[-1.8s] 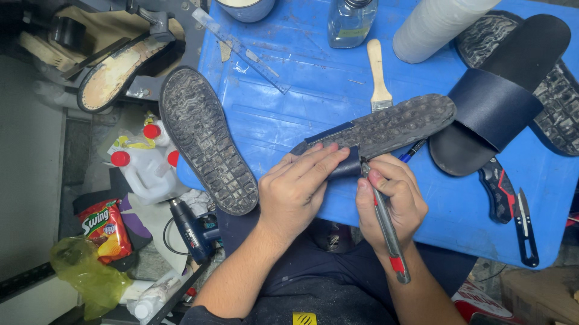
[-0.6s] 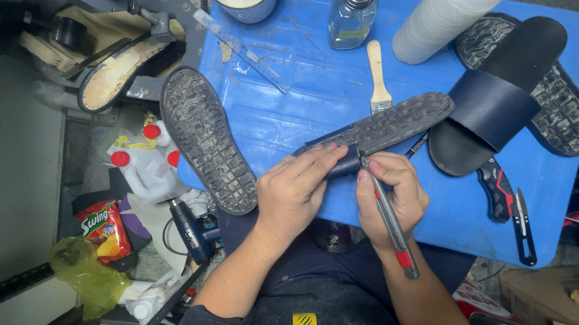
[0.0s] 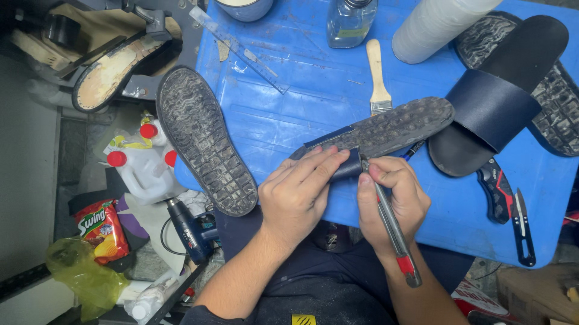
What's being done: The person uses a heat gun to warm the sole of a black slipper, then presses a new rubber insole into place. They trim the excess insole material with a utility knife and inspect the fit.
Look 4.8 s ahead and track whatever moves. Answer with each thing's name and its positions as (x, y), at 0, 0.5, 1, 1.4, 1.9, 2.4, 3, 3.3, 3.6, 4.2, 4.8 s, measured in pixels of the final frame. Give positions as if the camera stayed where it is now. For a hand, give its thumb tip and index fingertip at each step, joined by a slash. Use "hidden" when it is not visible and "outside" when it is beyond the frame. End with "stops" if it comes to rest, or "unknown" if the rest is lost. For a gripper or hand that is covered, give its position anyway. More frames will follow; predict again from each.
grey and red utility knife: (393, 227) (395, 229) (411, 216) (397, 214) (392, 218) (377, 214) (379, 215) (380, 212) (381, 212) (410, 211) (400, 206)
right hand: (362, 172)/(373, 174) (366, 176)/(378, 182) (373, 170)/(385, 168) (362, 165)/(372, 165) (358, 171)/(369, 173) (354, 168)/(364, 169) (356, 169)/(366, 172) (358, 170)/(368, 172) (358, 167)/(367, 169) (375, 173)/(383, 174) (363, 165)/(371, 165)

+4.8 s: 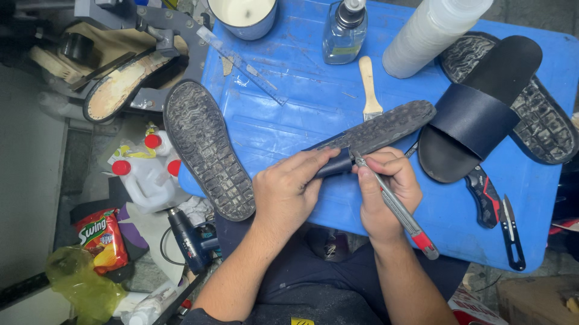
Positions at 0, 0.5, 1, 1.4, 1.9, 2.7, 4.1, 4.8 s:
grey and red utility knife: (397, 208) (393, 210) (408, 204) (402, 210) (404, 204) (413, 199) (411, 206) (432, 197)
right hand: (361, 167)/(368, 167) (357, 168)/(363, 169) (363, 171)/(368, 172) (362, 168)/(370, 168) (359, 166)/(364, 166) (364, 164)/(371, 168) (366, 170)/(371, 171) (393, 173)/(397, 172)

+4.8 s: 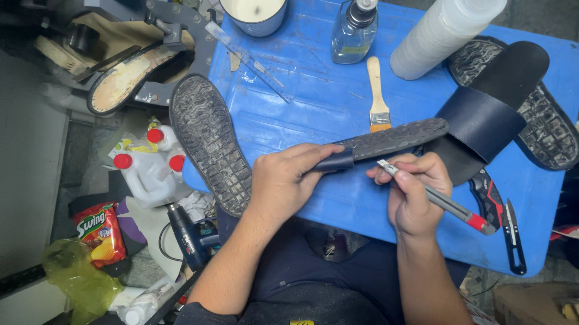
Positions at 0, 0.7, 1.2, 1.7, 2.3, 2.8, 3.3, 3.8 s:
black slipper with navy strap: (358, 150) (346, 155) (341, 171) (326, 162) (321, 157) stops
grey and red utility knife: (435, 197) (480, 179) (420, 190) (413, 170) (373, 187) (360, 185) stops
left hand: (326, 171)/(340, 147) (341, 176)/(339, 137) (338, 168)/(340, 145) (361, 173)/(350, 159) (358, 206)/(318, 149) (361, 208)/(315, 155) stops
right hand: (397, 172)/(402, 172) (459, 149)/(479, 131) (397, 172)/(394, 157) (418, 162)/(415, 142) (369, 181)/(364, 161) (355, 175)/(346, 156) stops

